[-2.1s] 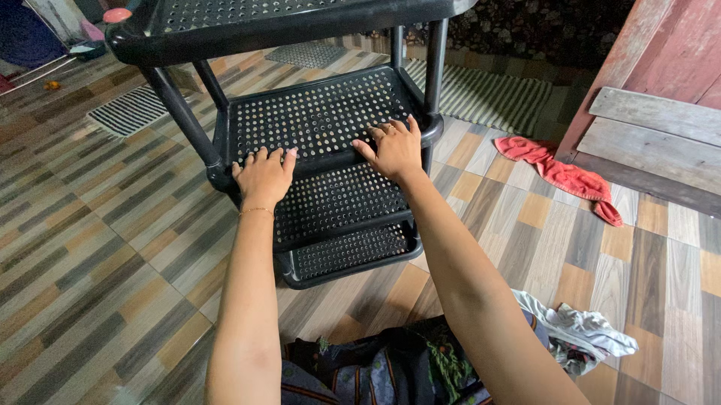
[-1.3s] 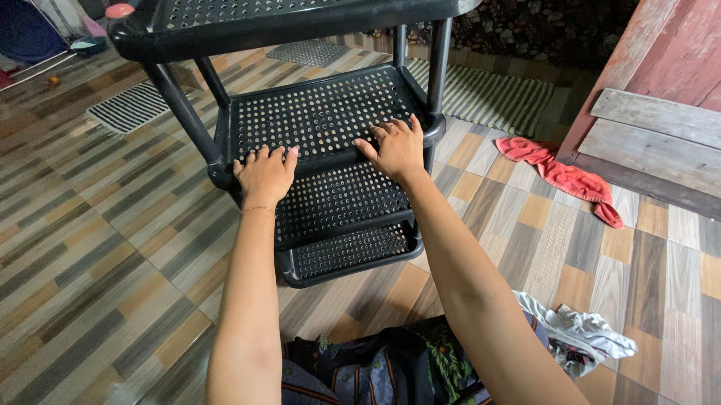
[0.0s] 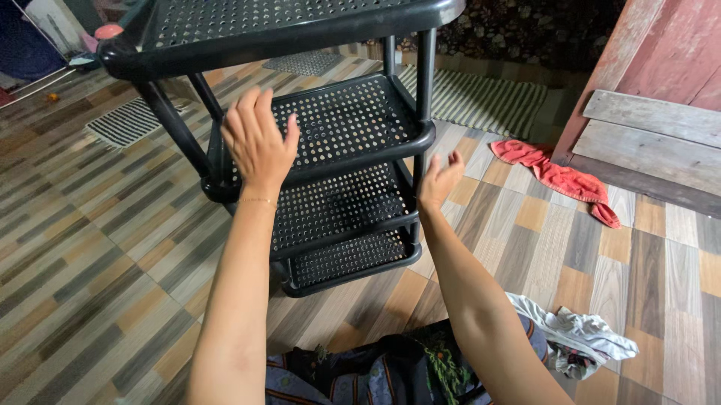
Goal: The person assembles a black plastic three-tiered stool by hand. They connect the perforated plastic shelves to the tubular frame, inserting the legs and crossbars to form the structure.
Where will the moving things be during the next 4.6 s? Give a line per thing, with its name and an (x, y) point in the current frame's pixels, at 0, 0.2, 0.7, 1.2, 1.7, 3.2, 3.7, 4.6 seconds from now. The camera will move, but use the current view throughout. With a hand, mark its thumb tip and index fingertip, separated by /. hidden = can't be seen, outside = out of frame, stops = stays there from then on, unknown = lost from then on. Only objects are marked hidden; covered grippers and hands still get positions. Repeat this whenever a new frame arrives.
black plastic tiered rack: (321, 169) (321, 169) (321, 169) (322, 170) (317, 173) (331, 150) (338, 153) (367, 167)
black perforated shelf with pink caps: (282, 20) (282, 20) (282, 20) (278, 21) (276, 6) (197, 18) (182, 63) (209, 142)
black plastic tube: (176, 129) (176, 129) (176, 129) (173, 132) (167, 131) (150, 162) (189, 196) (270, 248)
black plastic tube: (426, 75) (426, 75) (426, 75) (424, 80) (421, 82) (359, 0) (307, 1) (267, 114)
black plastic tube: (390, 55) (390, 55) (390, 55) (388, 59) (387, 59) hidden outside (262, 63)
left hand: (291, 115)/(266, 90) (300, 87)/(281, 50) (315, 73)/(294, 8) (283, 57)/(291, 17) (278, 55)/(284, 20) (183, 70)/(159, 53) (180, 97)/(157, 106) (227, 201)/(215, 214)
right hand: (436, 154)/(457, 150) (436, 177)/(457, 182) (410, 195)/(409, 202) (411, 201)/(414, 205) (409, 201)/(412, 203) (447, 142)/(462, 141) (450, 129)/(472, 126) (435, 136)/(456, 127)

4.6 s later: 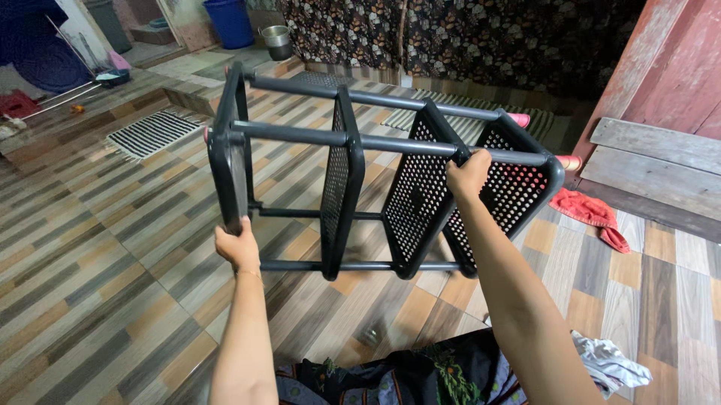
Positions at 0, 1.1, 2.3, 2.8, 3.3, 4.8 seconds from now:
black plastic tiered rack: (389, 189) (424, 203) (428, 205) (429, 205) (448, 200) (456, 191)
black perforated shelf with pink caps: (231, 158) (284, 224) (289, 226) (288, 227) (268, 221) (282, 230)
black plastic tube: (291, 266) (346, 287) (347, 285) (347, 285) (318, 288) (334, 277)
black plastic tube: (293, 134) (322, 195) (319, 204) (322, 202) (324, 203) (335, 171)
black plastic tube: (293, 87) (318, 147) (336, 135) stops
left hand: (246, 216)/(233, 228) (308, 258)/(290, 254) (300, 239)/(256, 212) (288, 235)/(279, 214) (265, 236)/(262, 216) (280, 221)/(272, 211)
right hand: (451, 161)/(473, 154) (467, 181)/(484, 167) (358, 197)/(369, 171) (333, 216)/(329, 189) (348, 207)/(327, 190) (355, 187)/(338, 167)

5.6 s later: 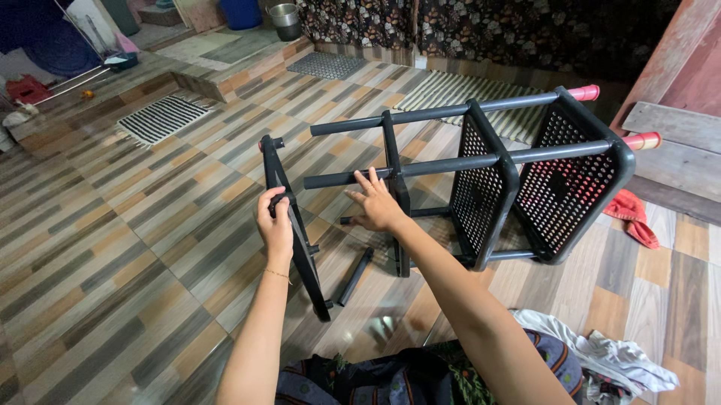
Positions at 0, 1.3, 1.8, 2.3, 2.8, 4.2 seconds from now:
black perforated shelf with pink caps: (293, 225) (313, 250) (294, 239) (280, 242) (243, 237) (270, 280)
left hand: (284, 199)/(283, 191) (279, 203)/(267, 199) (251, 248)/(243, 247) (234, 257)/(237, 256) (209, 272)/(209, 272) (235, 309)/(235, 312)
right hand: (354, 225)/(347, 192) (337, 219)/(334, 199) (346, 195)/(343, 174) (324, 194)/(321, 176) (302, 226)/(303, 194) (317, 288)/(314, 264)

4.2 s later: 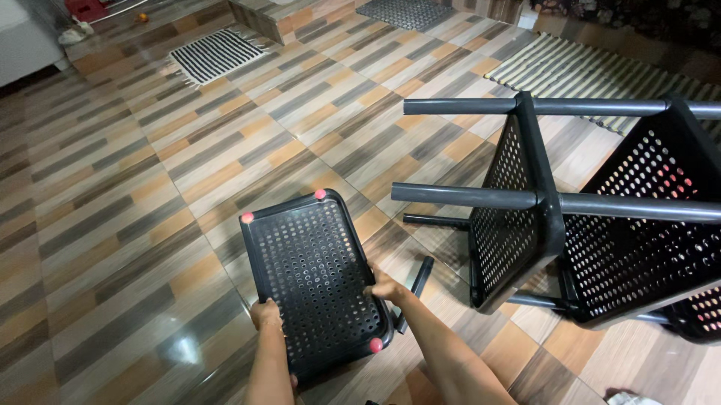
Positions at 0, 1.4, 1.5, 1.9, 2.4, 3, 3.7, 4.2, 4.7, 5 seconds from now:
black plastic tiered rack: (631, 219) (631, 219) (631, 219) (631, 219) (621, 222) (618, 227) stops
black perforated shelf with pink caps: (315, 281) (319, 298) (321, 306) stops
black plastic tube: (462, 196) (462, 196) (462, 196) (462, 196) (436, 193) (428, 199) (393, 218) (384, 257) (389, 288) (392, 294)
left hand: (270, 294)/(269, 297) (315, 234)/(293, 230) (326, 216)/(306, 208) (374, 183)/(367, 151) (466, 216)/(470, 188) (464, 187)/(462, 188) (430, 217)/(422, 204) (389, 229)/(375, 223) (389, 265)/(372, 233) (396, 274)/(380, 247)
right hand: (364, 292)/(364, 260) (365, 288)/(357, 261) (368, 273)/(356, 250) (410, 208)/(400, 191) (493, 164)/(521, 158) (494, 168)/(506, 170) (491, 176)/(504, 170) (492, 180)/(506, 175) (492, 175)/(503, 168) (497, 176)/(510, 159)

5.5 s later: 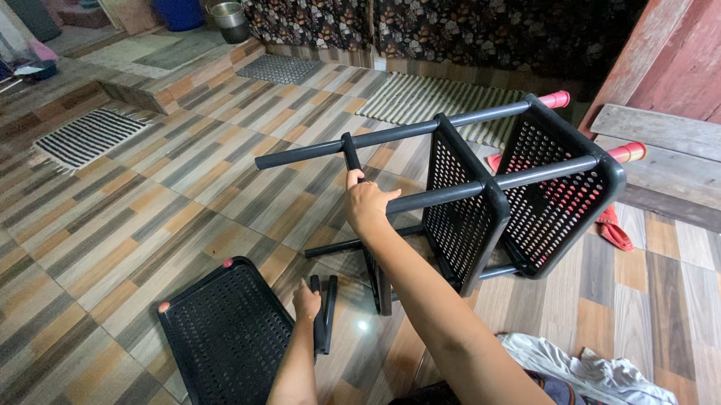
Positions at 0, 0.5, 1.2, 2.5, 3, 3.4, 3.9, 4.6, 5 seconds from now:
black plastic tiered rack: (462, 208) (459, 208) (465, 217) (483, 219) stops
black plastic tube: (318, 314) (323, 349) stops
black plastic tube: (300, 154) (300, 154) (300, 154) (310, 191) (313, 188) (311, 192) (282, 215) (311, 308) (315, 317)
left hand: (319, 287)/(299, 270) (348, 212)/(339, 189) (359, 222)/(357, 195) (339, 192)/(341, 169) (342, 190)/(331, 178) (346, 190)/(329, 183) (309, 208)/(292, 202) (319, 292)/(305, 293) (323, 295)/(307, 298)
right hand: (358, 196)/(363, 174) (356, 194)/(362, 176) (360, 208)/(364, 186) (358, 200)/(371, 140) (354, 209)/(364, 155) (375, 203)/(360, 157) (373, 202)/(359, 159) (373, 191)/(362, 159) (373, 191)/(361, 160)

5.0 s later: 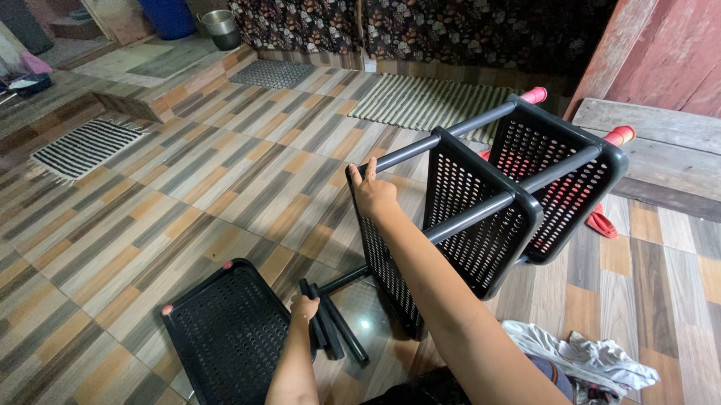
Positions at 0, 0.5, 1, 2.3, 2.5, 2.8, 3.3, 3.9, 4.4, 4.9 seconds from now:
black plastic tiered rack: (473, 216) (473, 218) (472, 217) (398, 185) (399, 184) (402, 191) (409, 192) (394, 197) (390, 202) (390, 202)
black plastic tube: (313, 315) (315, 333) (315, 333) (315, 333) (315, 333) (315, 333) hidden hidden hidden hidden
left hand: (321, 295)/(305, 298) (357, 253)/(343, 246) (368, 252)/(354, 242) (335, 204)/(306, 182) (354, 210)/(333, 189) (377, 215)/(353, 199) (412, 229)/(385, 215) (386, 240)/(366, 224) (400, 249)/(383, 233) (401, 251)/(390, 233)
right hand: (364, 193)/(352, 163) (360, 203)/(367, 164) (372, 198)/(377, 191) (363, 226)/(372, 206) (386, 230)/(395, 210) (388, 227)/(406, 200) (408, 199)/(444, 171) (445, 210)/(460, 186) (463, 223)/(467, 203) (450, 219)/(471, 196)

